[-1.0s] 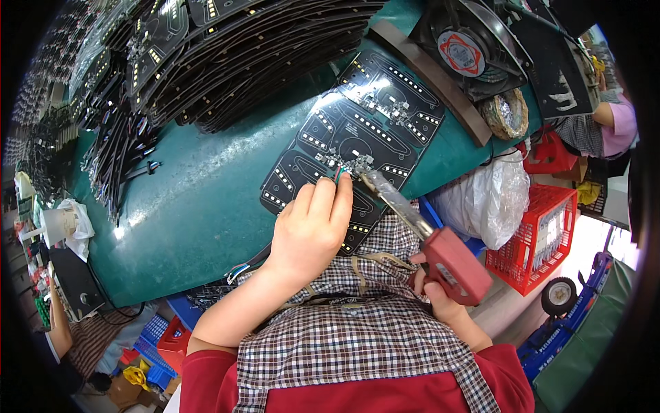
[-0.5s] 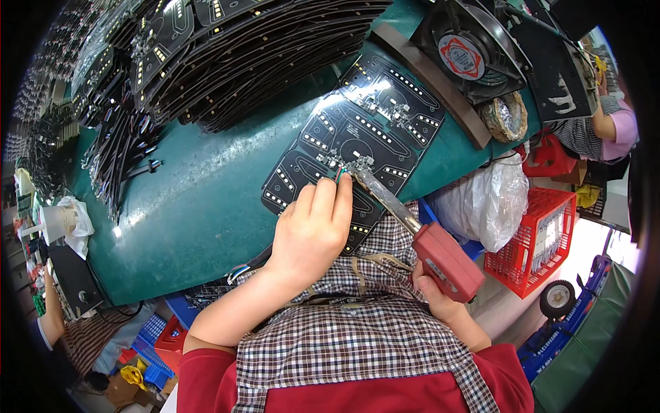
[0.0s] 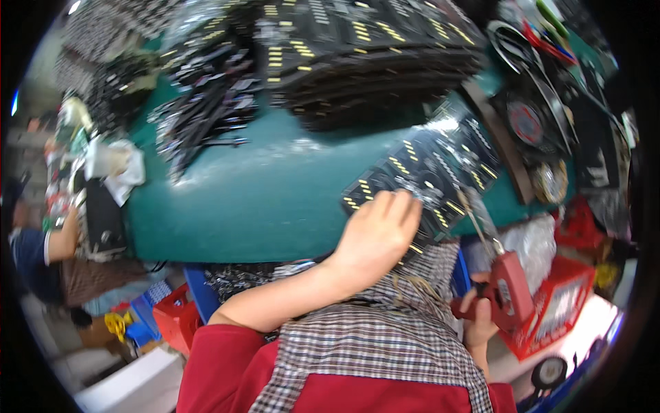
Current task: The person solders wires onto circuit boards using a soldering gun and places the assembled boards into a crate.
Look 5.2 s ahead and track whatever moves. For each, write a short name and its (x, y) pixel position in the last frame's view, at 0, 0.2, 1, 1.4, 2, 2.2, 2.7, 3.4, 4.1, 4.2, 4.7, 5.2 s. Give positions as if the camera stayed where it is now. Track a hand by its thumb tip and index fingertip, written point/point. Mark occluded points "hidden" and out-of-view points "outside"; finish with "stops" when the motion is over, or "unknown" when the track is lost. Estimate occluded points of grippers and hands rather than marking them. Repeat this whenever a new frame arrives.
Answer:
red soldering gun: (505, 277) (512, 269) (513, 266) (518, 259) (516, 247) (515, 246) (512, 244) (494, 256) (507, 248) (506, 249) (498, 252) (502, 254)
black cable with colored wire ends: hidden hidden (156, 131) (355, 176) (377, 164) (377, 164) (377, 169) (377, 171) (370, 182) (368, 183) (369, 181) (369, 188)
left hand: (402, 226)/(416, 200) (279, 141)/(276, 127) (123, 117)/(121, 110) (425, 168)/(440, 152) (427, 181)/(445, 162) (426, 183)/(444, 163) (435, 185)/(446, 166) (434, 185)/(446, 164) (429, 187)/(448, 170) stops
right hand: (481, 302)/(491, 270) (490, 291)/(504, 263) (495, 286)/(505, 257) (499, 280)/(508, 251) (497, 274)/(502, 237) (496, 272)/(502, 235) (493, 270)/(498, 233) (472, 276)/(489, 240) (490, 273)/(496, 233) (486, 275)/(495, 234) (477, 274)/(500, 230) (481, 279)/(491, 241)

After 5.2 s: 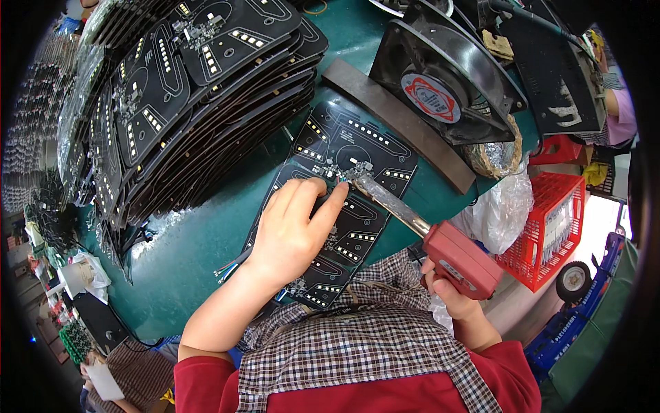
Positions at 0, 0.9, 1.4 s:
black cable with colored wire ends: (253, 250) (253, 266) (257, 265)
left hand: (325, 216)/(341, 185) (338, 210)/(346, 189) (336, 214)/(344, 186)

